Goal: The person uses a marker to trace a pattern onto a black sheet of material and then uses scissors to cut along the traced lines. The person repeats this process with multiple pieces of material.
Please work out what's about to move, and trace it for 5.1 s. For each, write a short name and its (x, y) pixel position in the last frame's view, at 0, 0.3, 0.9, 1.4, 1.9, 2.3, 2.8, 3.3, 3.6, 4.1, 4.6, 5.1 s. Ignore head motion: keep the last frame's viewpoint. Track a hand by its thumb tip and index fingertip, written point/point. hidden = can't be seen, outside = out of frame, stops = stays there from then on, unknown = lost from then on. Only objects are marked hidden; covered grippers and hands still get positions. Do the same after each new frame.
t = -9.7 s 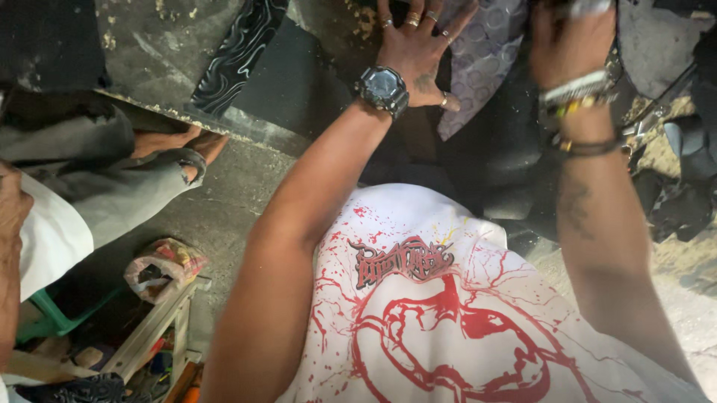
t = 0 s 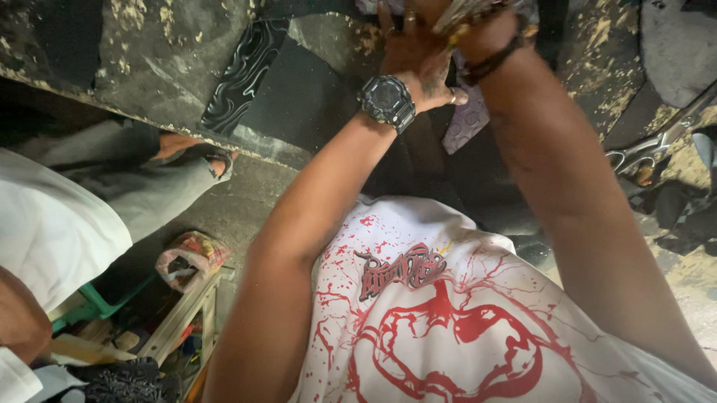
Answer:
purple curved pattern template: (468, 112) (468, 112) (468, 112) (453, 94) (454, 66) (545, 93) (677, 100) (680, 90) stops
silver marker pen: hidden outside (662, 87) (653, 109) (666, 112) (677, 115) hidden hidden hidden hidden hidden hidden
large silver scissors: (661, 140) (661, 140) (661, 140) (661, 140) (661, 140) (661, 140) (661, 140) (661, 140) (661, 140) (663, 159) (667, 157) (642, 228)
large black sheet of material: (448, 168) (448, 168) (448, 168) (448, 168) (448, 168) (448, 168) (458, 117) (470, 130) (462, 138) (456, 114) (464, 107) (450, 109)
black scrap with white swirl pattern: (244, 76) (244, 76) (244, 76) (244, 76) (244, 76) (244, 76) (239, 58) (242, 53) (226, 68) (226, 68) (219, 57) (245, 46)
left hand: (464, 98)/(460, 13) (470, 100)/(464, 14) (434, 138)/(430, 80) (402, 107)/(386, 36) (367, 15)/(327, 14) (422, 89)/(422, 56) (250, 112)/(179, 107) (269, 100)/(222, 80) (333, 107)/(335, 95) (316, 23)/outside (308, 7)/outside (317, 31)/outside

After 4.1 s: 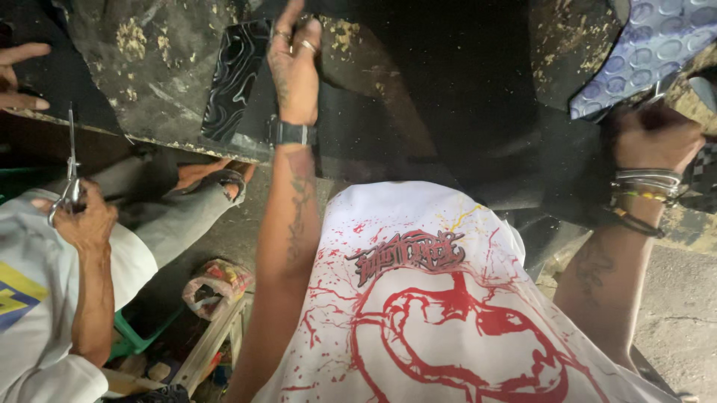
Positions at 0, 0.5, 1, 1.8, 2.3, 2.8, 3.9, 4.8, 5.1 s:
large silver scissors: (663, 92) (672, 95) (636, 144) (354, 92) (355, 86) (615, 86) (645, 80) stops
large black sheet of material: (454, 95) (459, 84) (442, 81) (454, 85) (463, 85) (443, 85) (472, 106) (473, 95) (478, 86)
black scrap with white swirl pattern: (235, 81) (230, 73) (250, 56) (232, 63) (237, 62) (248, 64) hidden hidden hidden
left hand: (312, 30)/(299, 2) (303, 14)/outside (311, 29)/outside (309, 17)/outside (322, 27)/outside (309, 67)/(301, 46) (428, 121)/(422, 53) (366, 99)/(350, 93) (414, 134)/(407, 116)
right hand: (625, 124)/(631, 120) (631, 134)/(642, 121) (582, 154)/(578, 150) (358, 152)/(364, 148) (349, 144)/(376, 144) (591, 105)/(605, 108) (691, 115)/(681, 118) outside/(666, 2) (646, 31)/(642, 52)

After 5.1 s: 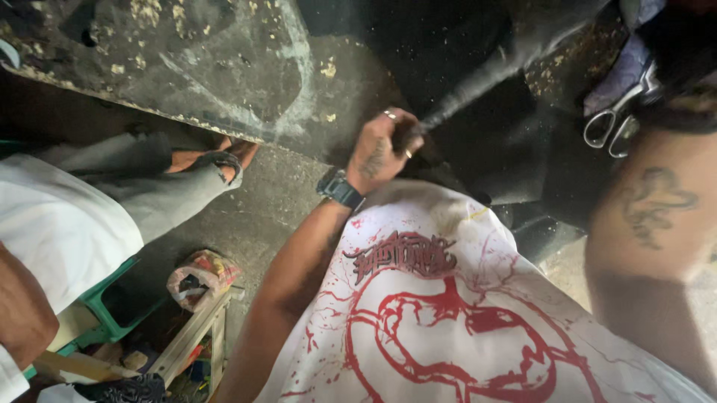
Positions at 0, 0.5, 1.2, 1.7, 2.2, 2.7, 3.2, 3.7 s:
large black sheet of material: (482, 90) (406, 64) (424, 88) (449, 106) (459, 106) (461, 116) (420, 81) (423, 81)
left hand: (415, 132)/(410, 114) (211, 38)/(191, 14) (316, 101)/(275, 40) (434, 55)/(416, 3) (431, 81)/(434, 33) (422, 78)/(423, 31) outside outside
right hand: (644, 49)/(639, 69) (545, 26)/(552, 47) (508, 158)/(545, 107) (516, 252)/(543, 237) (513, 148)/(541, 97) (612, 242)/(623, 226) (458, 126)/(485, 83) (493, 100)/(524, 73)

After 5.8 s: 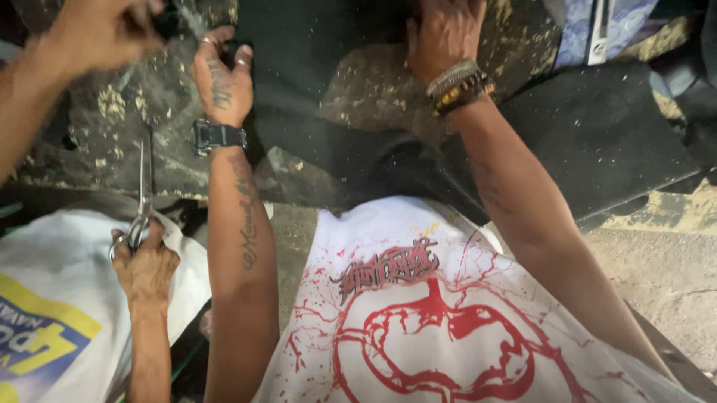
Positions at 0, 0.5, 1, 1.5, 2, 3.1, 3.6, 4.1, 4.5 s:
purple curved pattern template: (599, 28) (599, 28) (598, 11) outside (355, 35) (355, 35) (366, 39) (357, 36) (370, 38)
large black sheet of material: (370, 67) (383, 64) (362, 67) (362, 67) (362, 67) (331, 107) (342, 93) (349, 96) (349, 96)
left hand: (245, 48)/(229, 29) (301, 11)/outside (353, 120)/(341, 90) (320, 125)/(301, 102) (303, 109)/(284, 93) (207, 84)/(202, 82) (307, 59)/(274, 29) (302, 55)/(271, 36) (304, 85)/(289, 68)

